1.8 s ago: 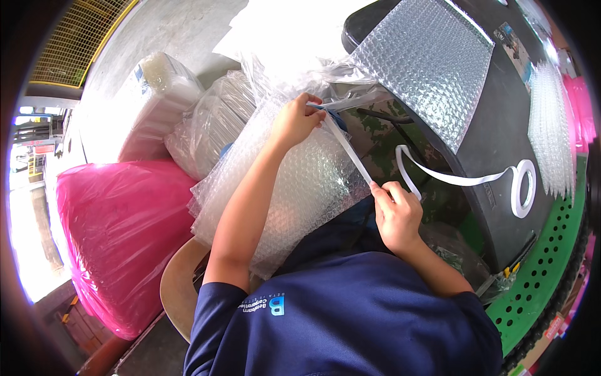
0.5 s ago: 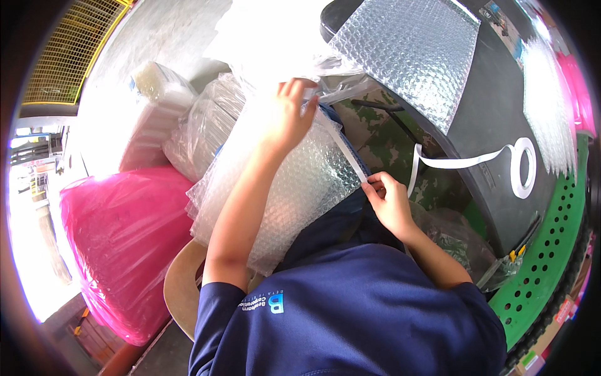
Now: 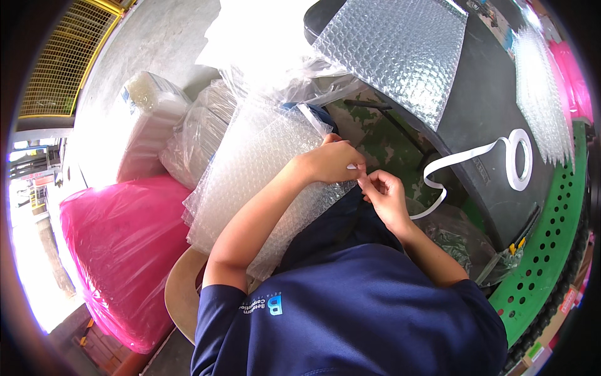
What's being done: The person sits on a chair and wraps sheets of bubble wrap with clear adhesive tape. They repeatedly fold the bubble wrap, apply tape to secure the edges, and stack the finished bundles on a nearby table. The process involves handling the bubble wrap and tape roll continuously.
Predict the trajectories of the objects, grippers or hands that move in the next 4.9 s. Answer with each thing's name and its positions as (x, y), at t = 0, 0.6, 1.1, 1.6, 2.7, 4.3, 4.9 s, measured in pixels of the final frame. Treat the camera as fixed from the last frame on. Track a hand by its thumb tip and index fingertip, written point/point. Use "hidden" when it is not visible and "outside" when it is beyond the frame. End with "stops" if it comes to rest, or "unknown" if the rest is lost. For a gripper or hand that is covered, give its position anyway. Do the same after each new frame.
clear bubble wrap sheet: (277, 174) (275, 176) (274, 173) (284, 184) (402, 56) stops
clear bubble wrap sheet: hidden hidden hidden hidden (271, 187) (282, 191) (286, 192)
left hand: (359, 177)/(355, 177) (360, 176)/(354, 173) (356, 171)/(352, 170) (270, 174)/(246, 146) (276, 142)/(240, 115) (310, 169)/(305, 160) (294, 132)/(285, 120)
right hand: (359, 179)/(362, 188) (360, 183)/(365, 187) (357, 191)/(364, 197) (356, 190)/(358, 181) (363, 164)/(355, 150) (368, 200)/(378, 188) (364, 192)/(369, 199)

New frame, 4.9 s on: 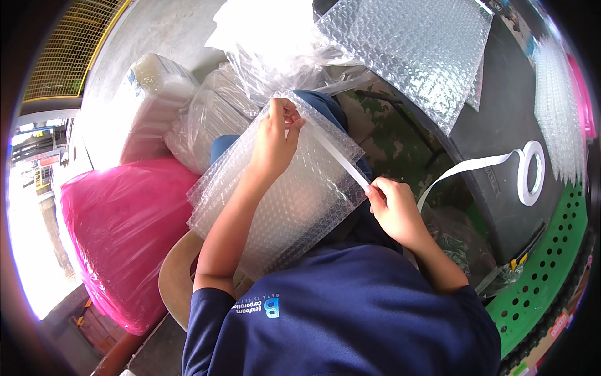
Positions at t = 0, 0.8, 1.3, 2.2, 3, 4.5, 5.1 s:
clear bubble wrap sheet: (286, 183) (286, 182) (286, 185) (279, 170) (279, 171) (279, 172) (281, 185)
left hand: (299, 121)/(289, 108) (301, 120)/(290, 105) (304, 121)/(291, 99) (370, 182)/(362, 181) (377, 171)/(367, 171) (373, 170)/(367, 147) (243, 191)/(238, 169)
right hand: (368, 189)/(373, 197) (365, 184)/(373, 194) (360, 182)/(371, 194) (373, 189)/(381, 194) (373, 186)/(382, 195) (360, 212)/(364, 212) (384, 178)/(387, 170)

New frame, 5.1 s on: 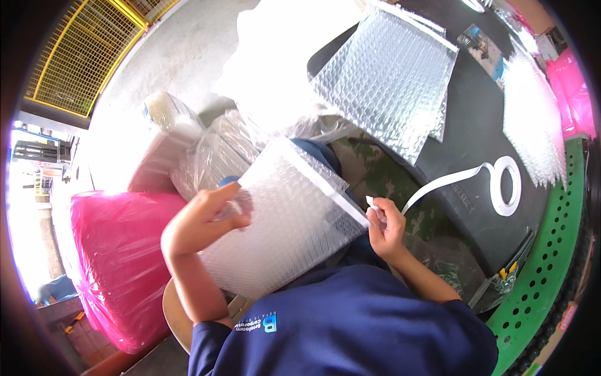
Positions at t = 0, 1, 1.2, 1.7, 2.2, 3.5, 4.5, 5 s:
clear bubble wrap sheet: (282, 216) (388, 104) stops
clear bubble wrap sheet: hidden (264, 206) (264, 206) (277, 220) (279, 218) (282, 214) stops
left hand: (251, 217)/(247, 199) (327, 213)/(327, 209) (322, 211)/(322, 208) (288, 158)/(283, 149) (293, 160)/(296, 152) (287, 150)/(281, 141) (284, 149)/(276, 139) (284, 149)/(275, 139)
right hand: (370, 210)/(372, 203) (339, 219)/(335, 209) (338, 216)/(336, 204) (305, 174)/(308, 181) (304, 164)/(306, 173) (337, 189)/(344, 179) (357, 212)/(347, 197) (357, 210)/(346, 198)

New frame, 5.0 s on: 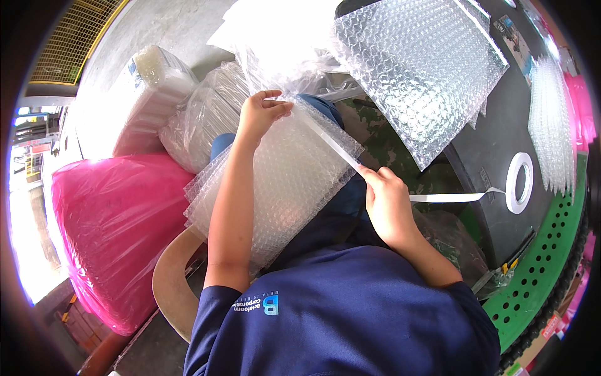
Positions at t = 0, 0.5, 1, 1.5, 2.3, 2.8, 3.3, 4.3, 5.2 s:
clear bubble wrap sheet: (285, 180) (284, 179) (284, 179) (285, 181) (269, 173) (272, 172) (272, 173) (284, 183) (435, 63)
right hand: (370, 182)/(360, 167) (371, 180)/(361, 165) (370, 181)/(360, 166) (366, 178)/(360, 170) (364, 175)/(370, 175) (363, 173)/(369, 176) (360, 182)/(366, 184) (372, 174)/(381, 153) (363, 174)/(368, 159)

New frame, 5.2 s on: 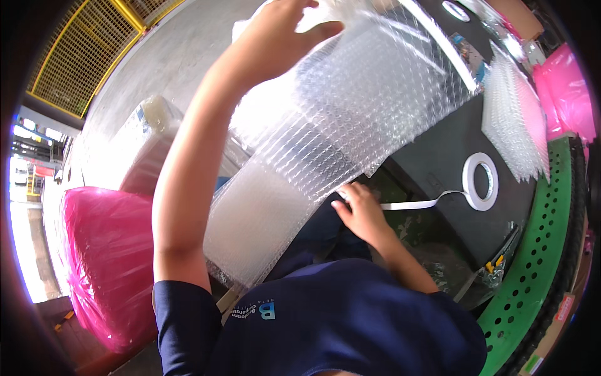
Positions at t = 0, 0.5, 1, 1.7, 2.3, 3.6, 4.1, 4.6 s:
white tape roll: (480, 181) (480, 181) (480, 181) (480, 181) (480, 181) (466, 178) (463, 176) (453, 175)
clear bubble wrap sheet: (362, 99) (367, 115) (370, 62) stops
clear bubble wrap sheet: (255, 224) (255, 224) (255, 224) (264, 214) (269, 217) (270, 217) (267, 203) (264, 201)
left hand: (325, 40)/outside (301, 161)/(369, 157) (406, 114)/(432, 101) (274, 161)/(269, 151) (289, 151)/(294, 153) (299, 148)/(298, 149) (261, 129)/(263, 135) (254, 126)/(258, 132)
right hand: (334, 204)/(337, 190) (334, 208)/(337, 194) (349, 193)/(340, 180) (316, 181)/(310, 147) (305, 162)/(311, 142) (314, 171)/(311, 132) (344, 168)/(352, 167) (350, 178)/(351, 172)

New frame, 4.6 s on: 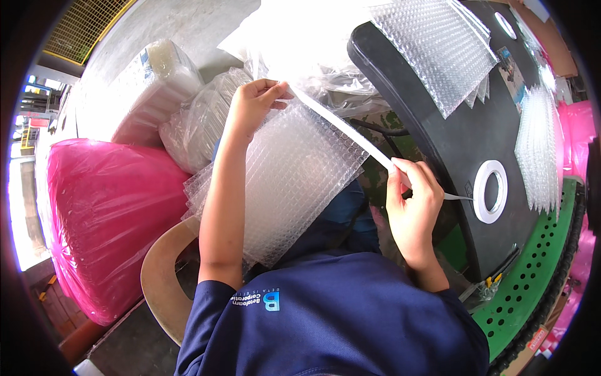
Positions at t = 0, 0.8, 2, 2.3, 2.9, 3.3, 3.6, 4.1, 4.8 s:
clear bubble wrap sheet: (286, 174) (285, 170) (284, 167) (285, 169) (298, 187) (289, 175) (278, 181) (275, 175) (279, 180)
left hand: (284, 83)/(287, 90) (277, 79)/(282, 85) (273, 70)/(277, 78) (277, 75)/(278, 81) (334, 99)/(331, 96) (294, 87)/(296, 87) (325, 131)/(317, 116) (362, 168)/(356, 165) (359, 157)/(352, 157)
right hand: (393, 167)/(396, 162) (386, 157)/(390, 161) (381, 157)/(389, 158) (377, 159)/(389, 157) (360, 144)/(371, 120) (371, 167)/(370, 169) (365, 175)/(363, 163) (366, 174)/(373, 165) (366, 168)/(370, 168)

